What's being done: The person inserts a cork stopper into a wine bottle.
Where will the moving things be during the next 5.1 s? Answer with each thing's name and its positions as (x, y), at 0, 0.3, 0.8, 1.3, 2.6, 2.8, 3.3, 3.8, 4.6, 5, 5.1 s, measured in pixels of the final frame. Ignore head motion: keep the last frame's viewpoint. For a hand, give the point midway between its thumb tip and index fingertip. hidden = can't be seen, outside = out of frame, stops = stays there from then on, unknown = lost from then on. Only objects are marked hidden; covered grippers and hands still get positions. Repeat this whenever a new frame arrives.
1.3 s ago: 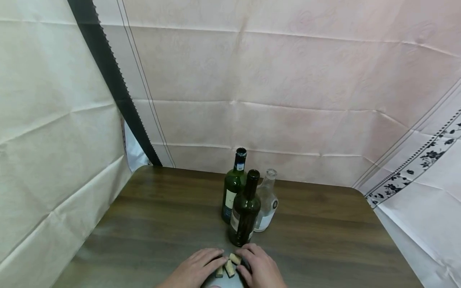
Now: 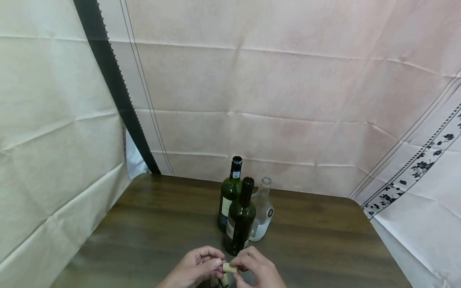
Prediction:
beige cork stopper: (230, 268) (229, 269) (228, 261) (228, 259) (237, 254) (238, 255) (241, 257) (242, 257) (258, 253) (264, 251) (265, 250)
dark wine bottle: (241, 220) (241, 220) (241, 220) (241, 220) (241, 220) (241, 220) (241, 220) (242, 220) (240, 231) stops
left hand: (220, 259) (223, 262) (221, 258) (222, 257) (229, 210) (237, 198) (247, 190) (248, 193) (247, 200) stops
right hand: (230, 271) (229, 271) (235, 253) (231, 255) (239, 251) (241, 250) (243, 254) (245, 254) (259, 251) (265, 248) (266, 248)

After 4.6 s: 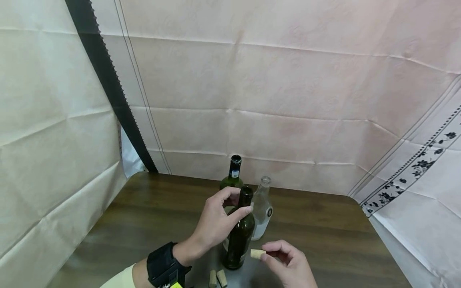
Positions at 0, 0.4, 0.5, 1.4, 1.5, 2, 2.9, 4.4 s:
beige cork stopper: (258, 254) (264, 252) (265, 251) (271, 233) (271, 228) (264, 211) (249, 192) (247, 192)
left hand: (247, 201) (248, 204) (248, 204) (248, 208) stops
right hand: (260, 252) (266, 250) (267, 249) (273, 229) (272, 225) (265, 206) (249, 186) (242, 191)

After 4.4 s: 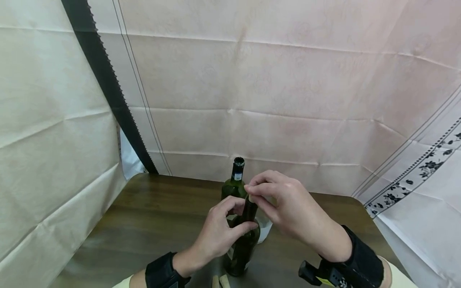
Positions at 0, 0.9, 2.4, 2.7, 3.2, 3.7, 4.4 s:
beige cork stopper: (251, 197) (254, 197) (255, 197) (256, 196) (257, 194) (253, 193) (237, 188)
dark wine bottle: (243, 241) (244, 242) (245, 242) (246, 239) (246, 237) (245, 239) (232, 236)
left hand: (252, 216) (252, 216) (253, 216) (253, 215) (253, 213) (253, 214) (237, 209)
right hand: (246, 196) (246, 197) (250, 196) (252, 198) (255, 196) (258, 186) (289, 224)

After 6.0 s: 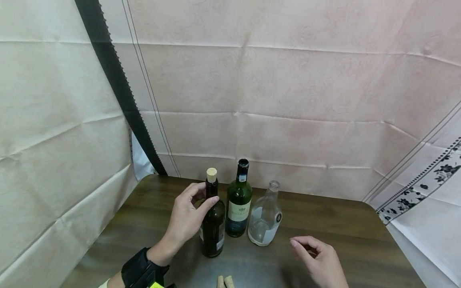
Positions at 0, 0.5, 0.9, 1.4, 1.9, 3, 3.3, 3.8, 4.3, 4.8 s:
beige cork stopper: (229, 282) (229, 282) (229, 282) (229, 282) (229, 282) (229, 282) (229, 282) (230, 284) (230, 284) (237, 268)
left hand: (214, 192) (214, 194) (210, 196) (198, 219) (206, 257) (211, 269) (211, 268) (210, 269) (211, 269) (223, 265)
right hand: (289, 241) (287, 241) (285, 243) (277, 247) (259, 260) (234, 274) (225, 282) (221, 287) (222, 286) (229, 269)

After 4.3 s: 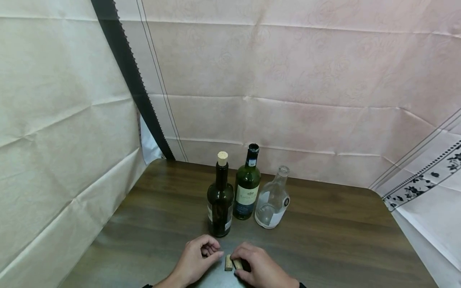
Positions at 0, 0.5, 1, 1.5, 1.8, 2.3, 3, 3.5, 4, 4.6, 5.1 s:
beige cork stopper: (238, 264) (245, 250) (249, 247) (249, 249) (249, 248) (249, 246) (252, 253) (254, 254) (254, 254) (261, 248) (261, 251)
left hand: (220, 250) (231, 246) (245, 245) (246, 246) (246, 245) (245, 248) (252, 256) (253, 256) (254, 256) (261, 233) (268, 183)
right hand: (230, 266) (238, 250) (244, 244) (242, 247) (243, 247) (247, 248) (253, 253) (253, 252) (253, 253) (260, 247) (261, 249)

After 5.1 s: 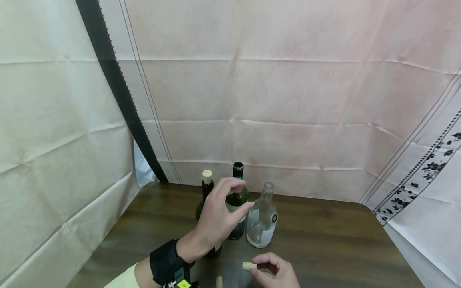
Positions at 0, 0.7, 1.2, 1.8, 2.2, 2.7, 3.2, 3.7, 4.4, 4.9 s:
beige cork stopper: (249, 266) (251, 266) (251, 266) (250, 265) (251, 264) (253, 262) (257, 256) (268, 249) (277, 244) (282, 234)
green wine bottle with cream label: (237, 202) (237, 202) (237, 202) (241, 204) (241, 204) (242, 205) (242, 213) (244, 225) (246, 244) (246, 244)
left hand: (249, 195) (243, 173) (241, 171) (237, 171) (237, 170) (241, 171) (245, 179) (249, 192) (256, 213) (256, 217)
right hand: (249, 264) (250, 265) (251, 264) (250, 265) (251, 263) (252, 262) (257, 256) (269, 247) (279, 241) (283, 230)

